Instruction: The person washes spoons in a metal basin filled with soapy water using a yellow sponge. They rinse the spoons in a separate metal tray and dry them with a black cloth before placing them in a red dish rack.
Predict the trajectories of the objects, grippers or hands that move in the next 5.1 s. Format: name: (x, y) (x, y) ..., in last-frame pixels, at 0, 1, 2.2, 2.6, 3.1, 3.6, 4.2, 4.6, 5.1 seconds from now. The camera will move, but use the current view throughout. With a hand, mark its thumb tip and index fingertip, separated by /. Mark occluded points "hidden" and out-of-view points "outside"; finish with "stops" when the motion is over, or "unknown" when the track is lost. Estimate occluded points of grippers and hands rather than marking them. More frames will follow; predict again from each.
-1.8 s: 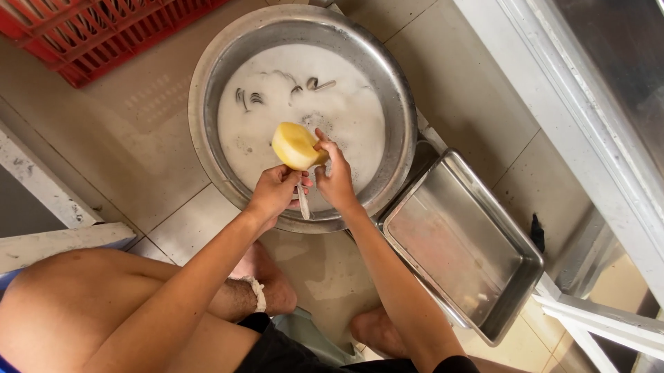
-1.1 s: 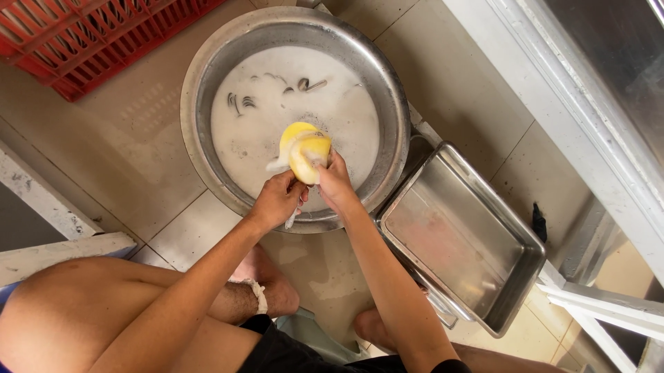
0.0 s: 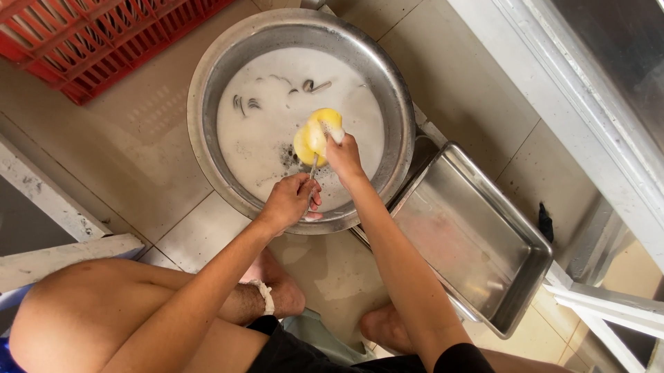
yellow sponge: (316, 136) (295, 147) (338, 138) (314, 152) (342, 143) (322, 184) (318, 191) (356, 175) (353, 170)
metal spoon: (313, 172) (304, 177) (310, 174) (313, 186) (301, 167) (282, 147) (285, 165) (303, 170) (294, 150)
left hand: (315, 180)/(322, 193) (308, 186)/(318, 194) (311, 191)/(320, 200) (313, 195)/(321, 207) (307, 185)/(315, 187) (300, 169)/(300, 164) (285, 155)/(287, 158) (297, 163)/(289, 162) (291, 165)/(288, 159)
right hand: (327, 135)/(324, 138) (302, 147)/(301, 139) (340, 130)/(333, 137) (320, 153)/(319, 148) (360, 133)/(344, 134) (324, 172)/(318, 171) (305, 204)/(315, 179) (342, 190)/(350, 167) (343, 175)/(351, 168)

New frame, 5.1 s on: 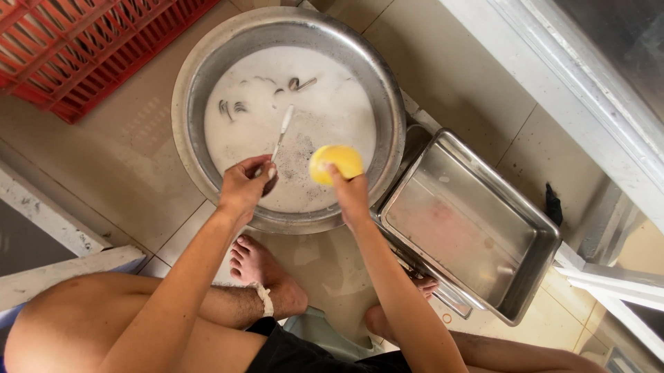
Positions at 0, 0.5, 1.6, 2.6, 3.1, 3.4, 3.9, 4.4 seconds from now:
yellow sponge: (335, 164) (301, 163) (288, 172) (285, 173) (298, 169) (300, 193) (291, 172) (291, 172)
metal spoon: (277, 149) (292, 176) (258, 144) (260, 155) (208, 130) (263, 146) (438, 175) (449, 231)
left hand: (275, 164)/(273, 159) (285, 184)/(291, 179) (266, 163)/(263, 162) (273, 158)/(267, 162) (219, 130)/(215, 134) (264, 144)/(260, 142) (440, 171)/(436, 169) (427, 217)/(428, 213)
right hand: (329, 170)/(338, 162) (295, 168)/(301, 158) (276, 189)/(283, 166) (293, 181)/(284, 167) (306, 184)/(309, 164) (327, 195)/(342, 166) (466, 211)/(467, 198) (481, 250)/(480, 242)

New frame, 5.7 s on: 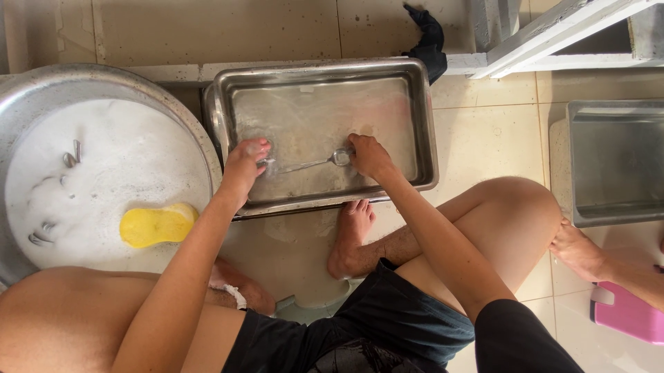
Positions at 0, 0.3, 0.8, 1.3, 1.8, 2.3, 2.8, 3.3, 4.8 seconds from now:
metal spoon: (308, 165) (309, 165) (315, 161) (330, 136) (304, 153) (303, 166) (291, 148) (325, 143) outside
left hand: (254, 143)/(266, 142) (258, 182)/(265, 172) (276, 164)/(270, 162) (259, 149)/(259, 156) (274, 153)/(272, 151) (270, 173)/(273, 169) (275, 138)/(272, 139) (301, 136)/(292, 127) (265, 132)/(268, 122)
right hand: (353, 156)/(350, 147) (353, 157)/(350, 148) (344, 147)/(342, 147) (352, 111)/(351, 111) (340, 147)/(343, 140) (340, 159)/(340, 151) (338, 157)/(337, 152) (322, 143)/(325, 148) outside

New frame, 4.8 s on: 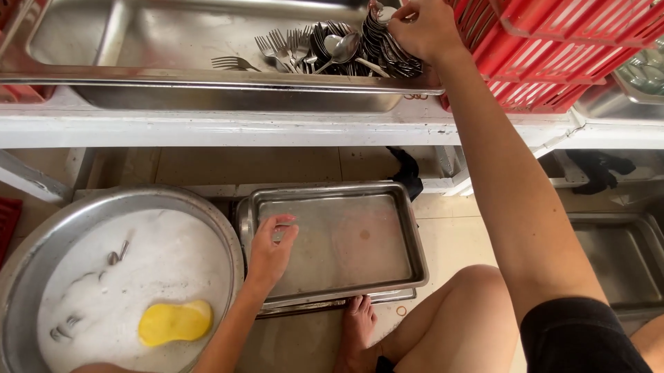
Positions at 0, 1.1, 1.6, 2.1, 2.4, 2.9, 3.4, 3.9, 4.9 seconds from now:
yellow sponge: (175, 322) (175, 322) (175, 322) (175, 322) (175, 322) (175, 322) (175, 322) (163, 304) (68, 272)
metal spoon: hidden hidden hidden hidden hidden (125, 304) (29, 314) (31, 328) (59, 342)
left hand: (294, 227)/(295, 221) (140, 297)/(148, 282) (56, 338)/(60, 333) (20, 329)/(30, 315) (34, 340)/(42, 326) (34, 342)/(39, 336) (28, 299)/(63, 303) (38, 333)/(49, 336) (59, 340)/(72, 341)
right hand: (393, 22)/(393, 25) (138, 198)/(139, 190) (144, 328)/(142, 308) (176, 347)/(150, 340) (183, 344)/(178, 343) (119, 296)/(112, 302) (70, 298)/(68, 288) (112, 307)/(126, 294) (89, 294)/(71, 268)

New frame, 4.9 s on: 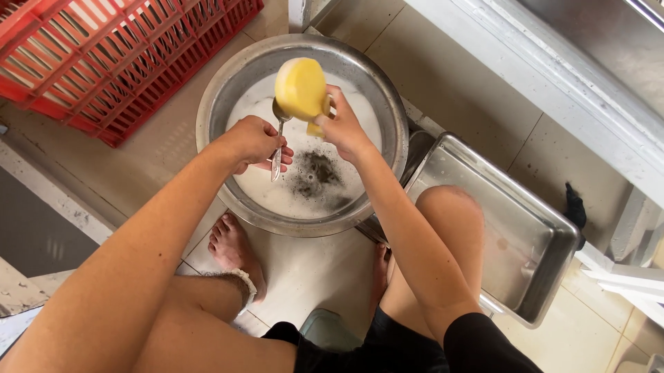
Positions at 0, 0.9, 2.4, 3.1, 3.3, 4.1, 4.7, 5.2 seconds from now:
yellow sponge: (302, 91) (310, 94) (297, 106) (294, 110) (296, 107) (296, 107) (339, 72) (301, 108)
metal spoon: (279, 139) (305, 128) (298, 136) (300, 142) (304, 142) (298, 140) (299, 109) (292, 138)
left hand: (282, 138)/(283, 145) (301, 134)/(307, 142) (300, 141)/(307, 153) (296, 141)/(306, 153) (300, 144)/(310, 155) (300, 141)/(306, 154) (292, 127)/(304, 140) (294, 141)/(300, 156)
right hand: (317, 120)/(316, 91) (304, 100)/(312, 85) (301, 124)/(296, 100) (299, 130)/(290, 108) (306, 126)/(296, 106) (300, 128)/(299, 105) (341, 61)/(341, 63) (295, 108)/(300, 106)

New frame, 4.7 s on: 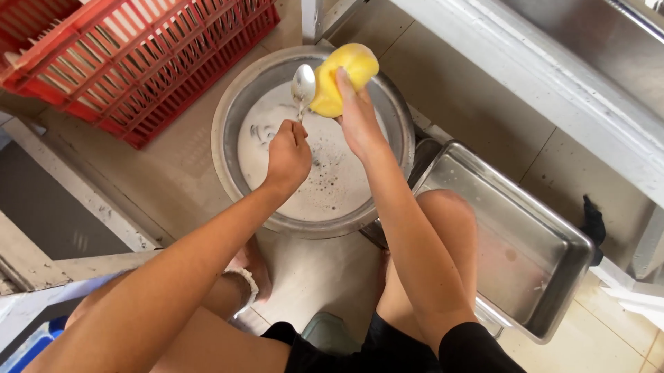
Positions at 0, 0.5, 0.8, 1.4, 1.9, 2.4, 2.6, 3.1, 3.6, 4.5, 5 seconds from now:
yellow sponge: (342, 78) (308, 113) (301, 110) (309, 95) (316, 101) (312, 102) (314, 109) (303, 110) (300, 118) (295, 115) (299, 109)
metal spoon: (301, 112) (294, 139) (286, 114) (305, 127) (312, 141) (309, 141) (307, 136) (298, 134) (297, 143) stops
left hand: (294, 128)/(305, 141) (296, 142)/(302, 156) (289, 135)/(297, 151) (304, 130)/(314, 147) (311, 143)/(320, 160) (308, 144)/(319, 164) (303, 137)/(310, 150) (294, 137)/(303, 151) (292, 145)/(305, 159) (291, 144)/(304, 161) (295, 150)/(308, 166)
right hand: (340, 66)/(342, 68) (298, 111)/(304, 110) (301, 123)/(302, 109) (303, 96)/(312, 89) (309, 112)/(310, 109) (309, 114)/(309, 112) (310, 119)/(308, 110) (299, 122)/(296, 106) (292, 127)/(291, 108) (284, 123)/(281, 111) (294, 119)/(295, 113)

